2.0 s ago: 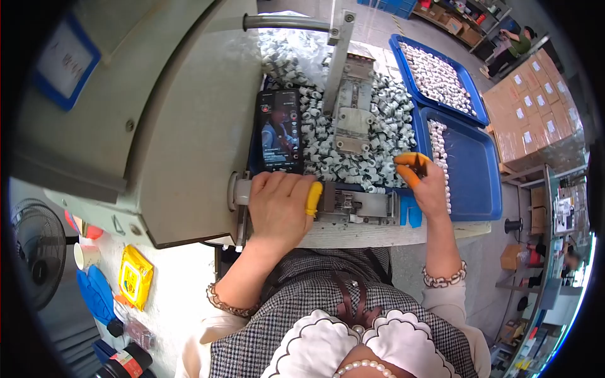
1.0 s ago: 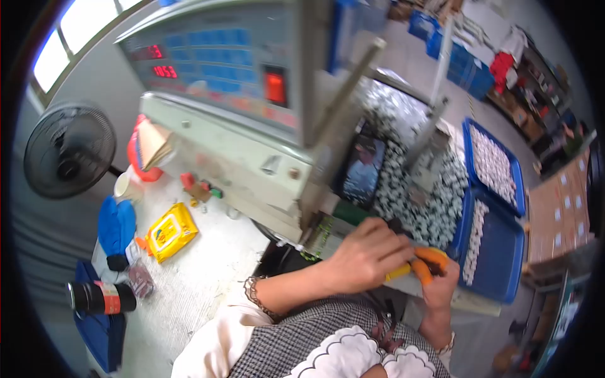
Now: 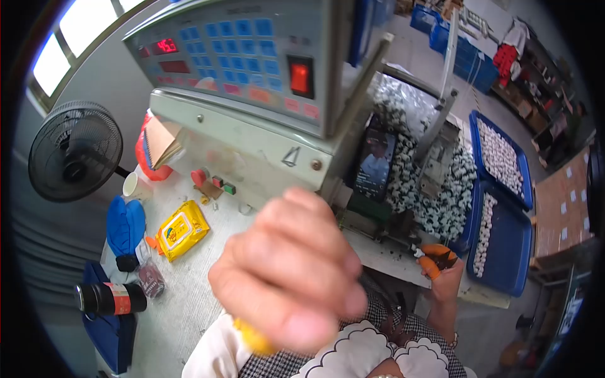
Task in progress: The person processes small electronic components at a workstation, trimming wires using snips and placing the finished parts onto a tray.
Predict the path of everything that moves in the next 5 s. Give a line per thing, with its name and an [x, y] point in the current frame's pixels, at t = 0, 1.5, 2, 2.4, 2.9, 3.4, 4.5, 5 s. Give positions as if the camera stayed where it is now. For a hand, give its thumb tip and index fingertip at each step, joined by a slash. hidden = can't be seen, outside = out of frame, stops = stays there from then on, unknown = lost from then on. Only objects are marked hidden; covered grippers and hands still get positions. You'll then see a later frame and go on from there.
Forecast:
small dark metal snips: [441, 261] [434, 272] [438, 273] [445, 274] [439, 271] [437, 271] [433, 271] [432, 273]
small white coil bobbin: [417, 251] [411, 265] [414, 265] [421, 263] [415, 262] [413, 261] stops
left hand: [298, 341]/[333, 332] outside [348, 367]/[401, 331] [324, 367]/[358, 324] outside outside outside outside
right hand: [419, 259]/[423, 248] [412, 274]/[416, 262] [415, 272]/[419, 261] [423, 269]/[427, 259] [417, 268]/[421, 257] [414, 268]/[419, 258] [411, 269]/[415, 258] [410, 271]/[414, 260]

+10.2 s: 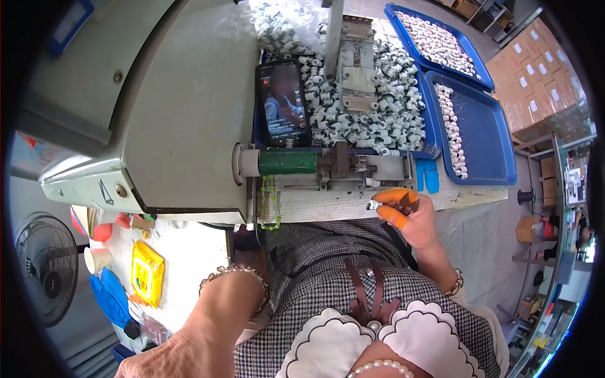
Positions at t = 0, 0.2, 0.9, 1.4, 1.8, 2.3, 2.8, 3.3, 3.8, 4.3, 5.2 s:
small dark metal snips: [405, 205] [428, 190] [394, 158] [389, 152] [411, 154] [382, 132] [378, 137] [418, 158] [397, 179] [394, 142] [363, 116]
small white coil bobbin: [373, 204] [393, 189] [365, 164] [360, 163] [361, 164] stops
right hand: [380, 211]/[379, 199] [395, 197]/[395, 180] [375, 168]/[375, 154] [370, 163]/[369, 151] [385, 172]/[374, 145] [375, 132]/[364, 111] [375, 131]/[367, 121] [386, 169]/[381, 158] [370, 183]/[369, 172] [369, 152]/[369, 141] [347, 141]/[350, 143]

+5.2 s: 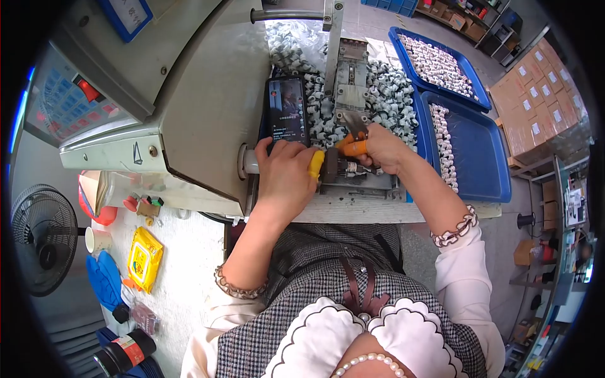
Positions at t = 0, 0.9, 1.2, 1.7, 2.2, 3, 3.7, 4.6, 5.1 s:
small dark metal snips: [356, 128] [373, 175] [369, 174] [375, 161] [387, 199] [392, 202] [453, 113] [421, 93] [374, 159]
small white coil bobbin: [352, 168] [352, 168] [352, 168] [357, 177] [361, 184] [422, 135] [446, 114] hidden hidden
small white coil bobbin: hidden hidden hidden hidden hidden hidden hidden [406, 81] [350, 169]
green winding spindle: [286, 163] [287, 162] [288, 162] [282, 163] [282, 163] [282, 163] [273, 169] [289, 167] [285, 169]
left hand: [302, 169]/[310, 154] [304, 165]/[311, 149] [306, 158]/[312, 145] [349, 178]/[361, 164] [348, 175]/[361, 166] [371, 185]/[371, 173] [303, 177]/[291, 150] [313, 169]/[309, 147] [307, 174]/[307, 147]
right hand: [340, 149]/[343, 151] [365, 186]/[369, 163] [363, 186]/[368, 162] [372, 150]/[369, 150] [379, 193]/[373, 174] [384, 187]/[387, 160] [445, 118]/[447, 115] [416, 100]/[413, 89] [355, 177]/[363, 161]

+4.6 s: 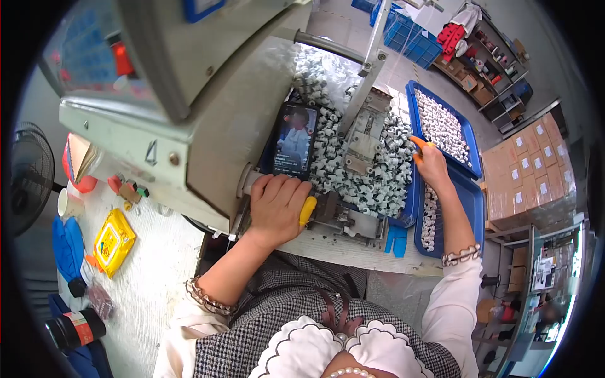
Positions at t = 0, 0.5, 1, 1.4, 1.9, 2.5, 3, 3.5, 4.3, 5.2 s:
small dark metal snips: [419, 151] [364, 206] [379, 203] [368, 196] [382, 202] [362, 232] [375, 194] [375, 176] [379, 198] [362, 222]
small white coil bobbin: [409, 138] [342, 212] stops
left hand: [305, 202]/[307, 181] [299, 206]/[306, 181] [322, 220]/[339, 202] [339, 217]/[350, 206] [295, 192]/[307, 178] [298, 191]/[305, 183] [298, 199]/[312, 183] [298, 195]/[308, 183] [301, 198]/[311, 187] [307, 190]/[313, 187]
right hand: [412, 156]/[412, 145] [341, 219]/[352, 206] [357, 211]/[352, 196] [362, 187]/[361, 173] [355, 206]/[356, 197] [342, 228]/[345, 221] [352, 197]/[354, 192] [354, 182]/[348, 187] [380, 177]/[357, 184] [353, 225]/[358, 203]

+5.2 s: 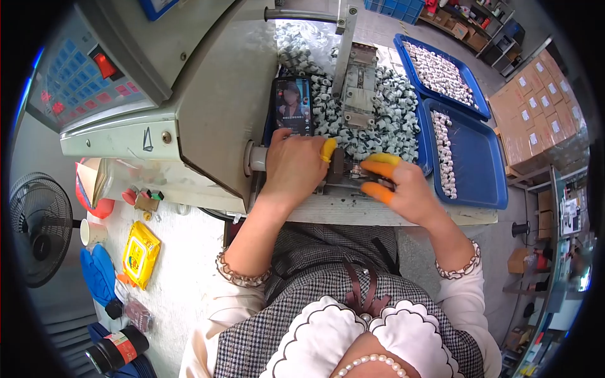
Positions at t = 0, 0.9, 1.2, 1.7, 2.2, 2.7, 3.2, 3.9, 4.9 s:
small dark metal snips: [378, 178] [400, 164] [439, 180] [418, 174] [460, 125] [456, 119] [418, 116] [383, 165] [368, 155]
small white coil bobbin: [355, 171] [373, 162] [402, 172] [396, 168] [448, 130] [446, 117] hidden hidden hidden
small white coil bobbin: hidden hidden hidden hidden hidden hidden [407, 114] [359, 170] [356, 170]
green winding spindle: [294, 162] [288, 162] [288, 162] [295, 164] [274, 170] [281, 169] [289, 168] [286, 166] [295, 163]
left hand: [317, 157]/[322, 153] [355, 179]/[367, 171] [372, 177]/[375, 168] [335, 167]/[334, 154] [316, 178]/[297, 150] [309, 170]/[304, 150] [311, 171]/[313, 148] [307, 167]/[307, 146] [317, 184]/[319, 167]
right hand: [370, 182]/[371, 159] [379, 174]/[374, 160] [406, 168]/[406, 162] [402, 170]/[404, 157] [450, 129]/[451, 127] [446, 122]/[449, 114] [414, 121]/[410, 113] [366, 175]/[366, 163] [367, 138]/[359, 127]

